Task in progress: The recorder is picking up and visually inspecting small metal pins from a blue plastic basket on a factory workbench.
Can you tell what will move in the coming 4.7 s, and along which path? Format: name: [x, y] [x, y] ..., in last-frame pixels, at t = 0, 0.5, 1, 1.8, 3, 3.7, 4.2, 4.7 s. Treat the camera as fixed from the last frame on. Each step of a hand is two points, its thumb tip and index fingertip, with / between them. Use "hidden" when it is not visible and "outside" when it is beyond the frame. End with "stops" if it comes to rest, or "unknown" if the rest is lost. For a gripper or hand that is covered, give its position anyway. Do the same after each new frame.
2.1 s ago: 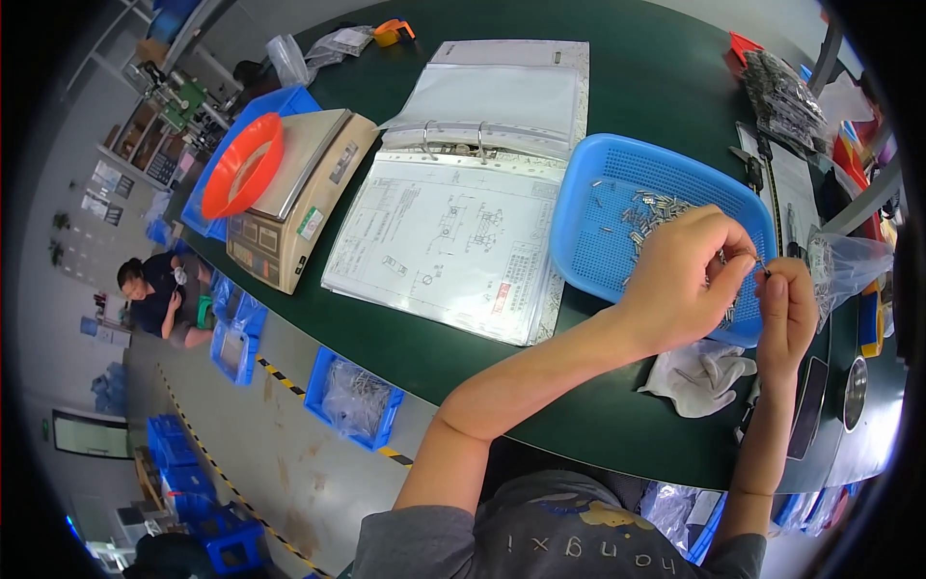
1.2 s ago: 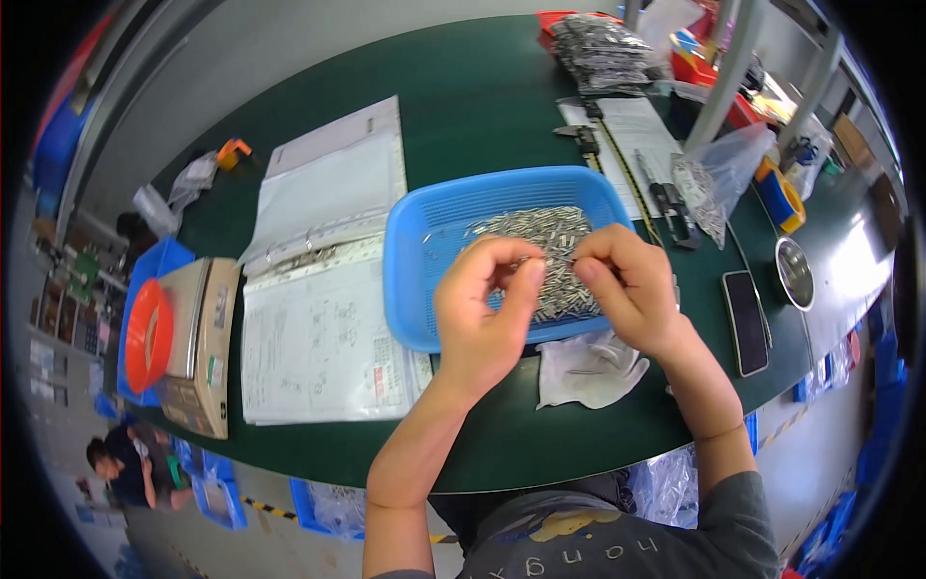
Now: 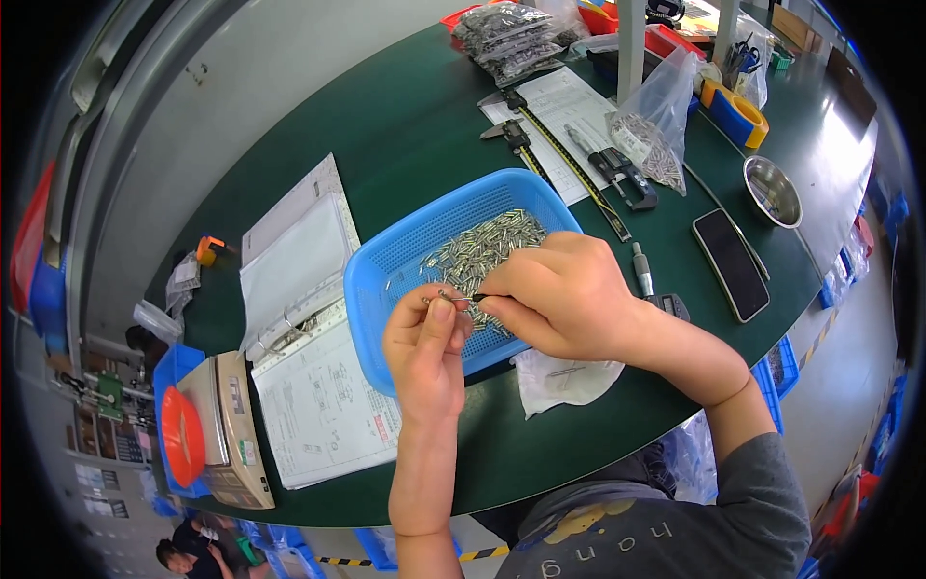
small silver metal pin: [456, 298] [462, 300] [466, 300] [460, 280] [471, 301] [467, 321] stops
thin black-handled gauge tool: [483, 297] [483, 299] [504, 295] [505, 277] [496, 298] [502, 301] stops
left hand: [441, 302]/[448, 291] [448, 301]/[452, 292] [451, 304]/[455, 291] [445, 294]/[448, 275] [472, 309]/[465, 292] [469, 321]/[456, 313] unknown
right hand: [499, 300]/[507, 294] [496, 297]/[509, 285] [490, 305]/[502, 291] [495, 286]/[499, 271] [498, 287]/[503, 304] [509, 296]/[510, 293] [509, 308]/[514, 295] [499, 311]/[505, 295]

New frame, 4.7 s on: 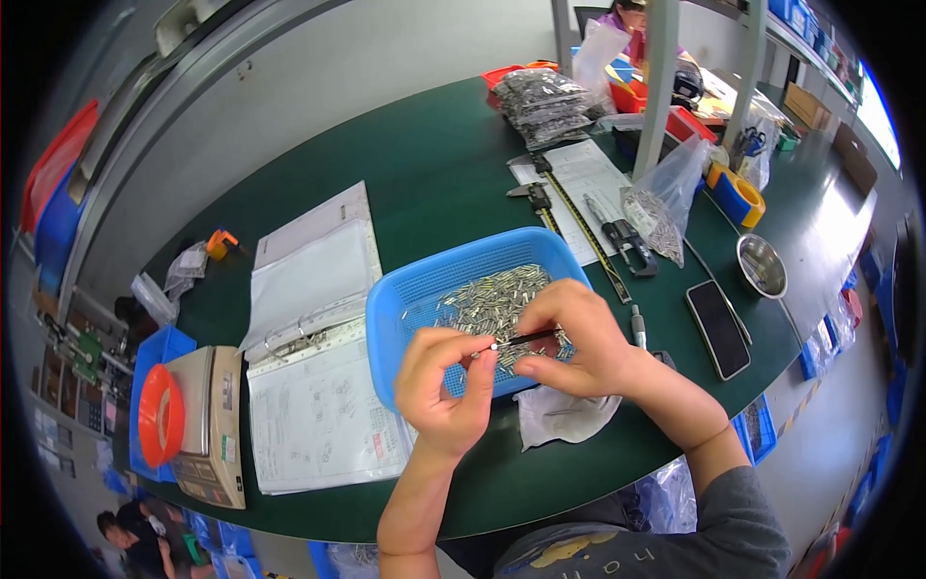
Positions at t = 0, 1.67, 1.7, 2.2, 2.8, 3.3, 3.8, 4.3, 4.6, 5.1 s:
small silver metal pin: [492, 347] [447, 335] [447, 335] [463, 328] [489, 335] [490, 329] [487, 331] [491, 337] [495, 339] hidden
thin black-handled gauge tool: [528, 337] [493, 333] [492, 333] [510, 333] [531, 333] [528, 330] [503, 333] [516, 339] [506, 341] [549, 331]
left hand: [493, 347]/[487, 339] [449, 336]/[448, 331] [450, 336]/[449, 331] [458, 327]/[460, 310] [477, 334]/[475, 322] [481, 335]/[480, 321] [481, 339]/[480, 325] [486, 342]/[483, 328] [489, 345]/[486, 332] [507, 338]/[508, 327]
right hand: [524, 343]/[531, 330] [480, 352]/[488, 325] [480, 351]/[488, 324] [501, 338]/[501, 318] [519, 338]/[524, 328] [523, 332]/[526, 325] [515, 336]/[520, 330] [522, 336]/[522, 330] [524, 340]/[531, 338] [534, 335]/[542, 333]

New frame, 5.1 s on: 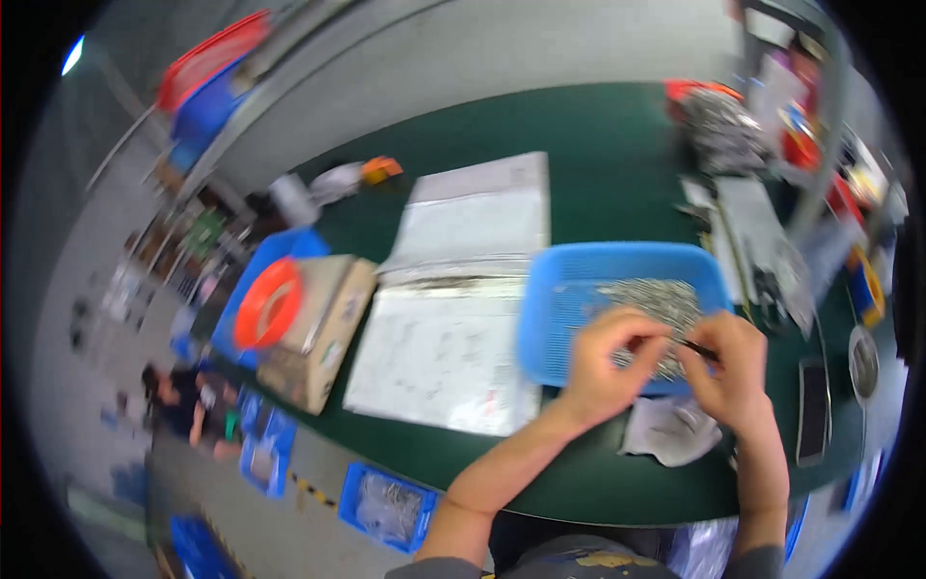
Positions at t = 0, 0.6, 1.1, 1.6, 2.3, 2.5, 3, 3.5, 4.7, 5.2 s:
small silver metal pin: hidden hidden [661, 343] [659, 348] [655, 345] [653, 340] [626, 334] [620, 338] [639, 340] [641, 341]
thin black-handled gauge tool: [697, 349] [701, 336] [681, 342] [678, 349] [672, 348] [676, 344] hidden hidden [671, 352] [655, 350]
left hand: [659, 342]/[665, 332] [664, 337]/[664, 330] [656, 356]/[658, 336] [653, 357]/[648, 344] [649, 353]/[646, 342] [648, 347]/[645, 337] [621, 328]/[618, 330] [618, 330]/[610, 337] [633, 338]/[627, 339] [635, 336]/[630, 338]
right hand: [684, 347]/[692, 349] [693, 342]/[704, 333] [679, 346]/[693, 334] [675, 356]/[686, 346] [680, 341]/[680, 349] [668, 354]/[682, 340] [650, 350]/[663, 338] [645, 352]/[653, 341] [650, 361]/[656, 348] [656, 358]/[672, 342]

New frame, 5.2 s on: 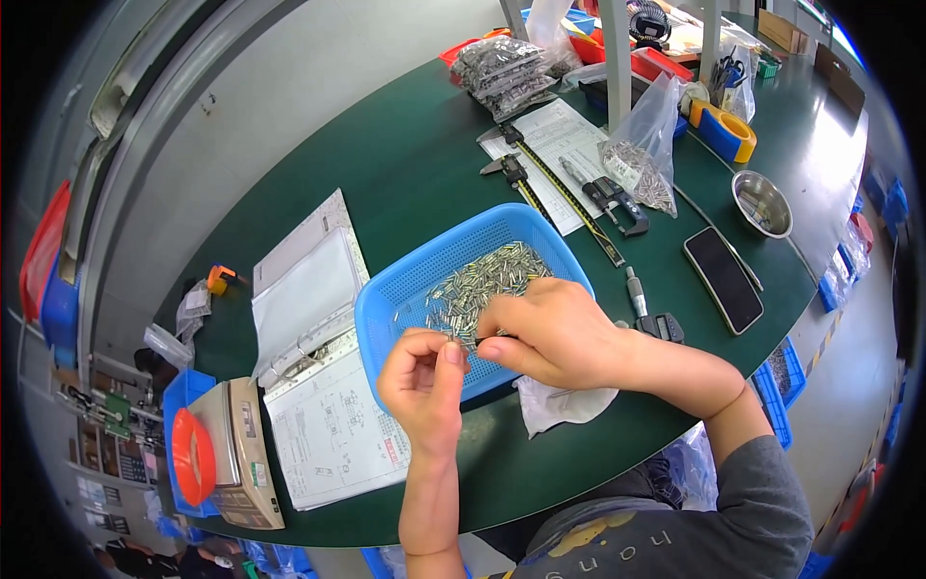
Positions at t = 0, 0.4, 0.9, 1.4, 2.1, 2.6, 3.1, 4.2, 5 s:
small silver metal pin: [462, 343] [459, 341] [456, 338] [457, 338] [470, 339] [484, 342] hidden [468, 344] [497, 317]
thin black-handled gauge tool: [483, 342] [489, 337] [498, 334] [498, 333] [508, 327] [504, 335] [521, 327] [514, 325] [530, 296]
left hand: [451, 343]/[450, 346] [449, 344]/[450, 350] [451, 348]/[451, 351] [455, 348]/[453, 353] [466, 346]/[458, 349] [483, 353]/[471, 357] unknown
right hand: [489, 348]/[496, 326] [492, 350]/[492, 330] [495, 344]/[501, 322] [495, 344]/[497, 324] [498, 333]/[502, 327] [499, 342]/[507, 332] [503, 340]/[510, 332] [503, 324]/[502, 314] [540, 297]/[539, 303]

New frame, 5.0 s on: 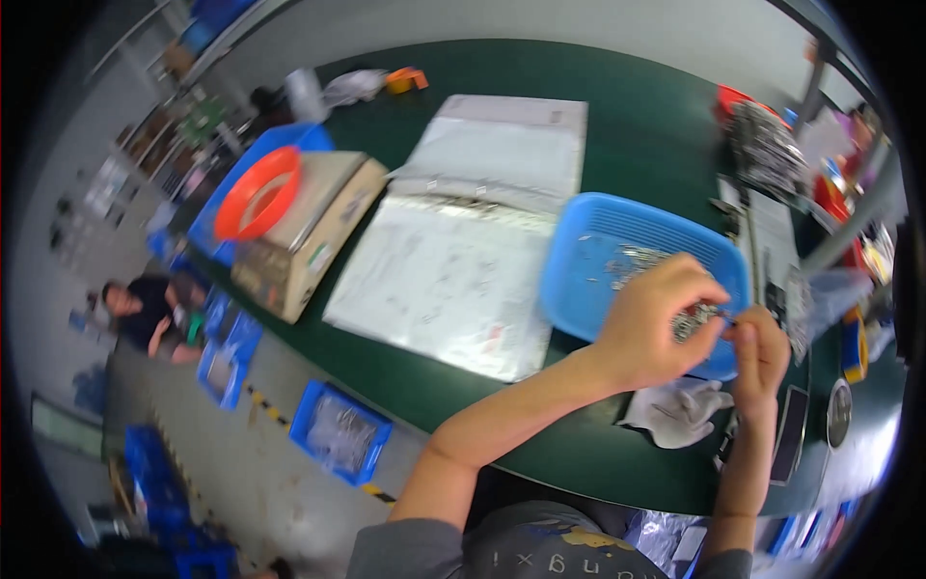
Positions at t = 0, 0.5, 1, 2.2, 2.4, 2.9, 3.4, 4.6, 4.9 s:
small silver metal pin: [721, 314] hidden hidden [678, 295] [676, 292] [670, 286] [663, 280] [651, 284] [650, 282]
thin black-handled gauge tool: [732, 320] hidden hidden hidden hidden hidden [691, 289] [676, 296] [675, 293]
left hand: [712, 323]/[717, 302] [700, 295]/[692, 295] [677, 287]/[671, 290] [671, 296]/[666, 298] [676, 298]/[670, 300] [667, 285]/[664, 286] [656, 283]/[656, 281] [643, 283]/[645, 280] [644, 285]/[644, 280]
right hand: [741, 326]/[730, 330] [721, 298]/[714, 298] [691, 296]/[696, 298] [680, 303]/[683, 297] [683, 303]/[686, 304] [691, 304]/[689, 310] [694, 299]/[699, 290] [683, 307]/[691, 304] [678, 302]/[687, 297]

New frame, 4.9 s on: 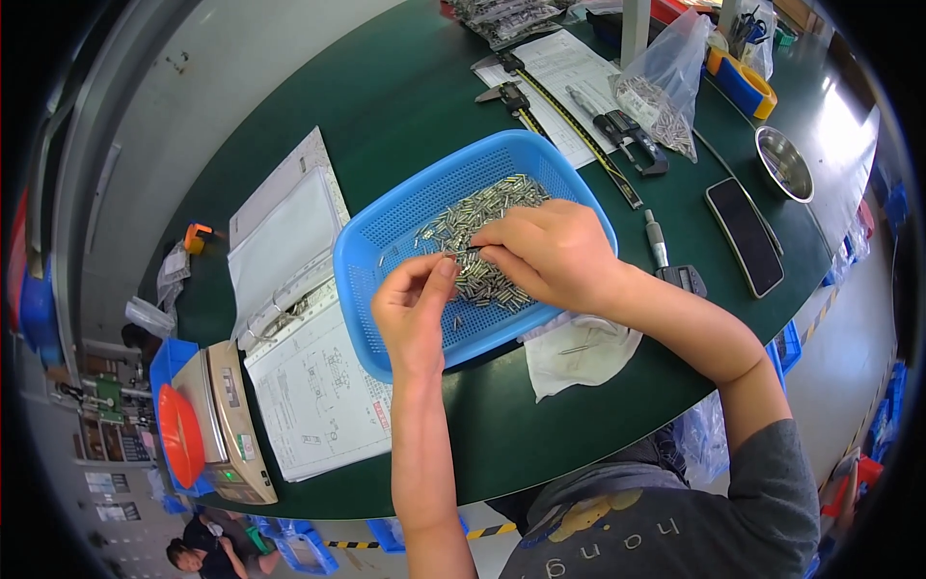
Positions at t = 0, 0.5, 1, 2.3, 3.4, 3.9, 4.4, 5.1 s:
right hand: [491, 252]/[492, 242] [491, 263]/[495, 252] [489, 254]/[490, 240] [485, 270]/[498, 259] [488, 262]/[487, 248] [491, 262]/[489, 250] [488, 265]/[501, 255] [484, 252]/[482, 255]

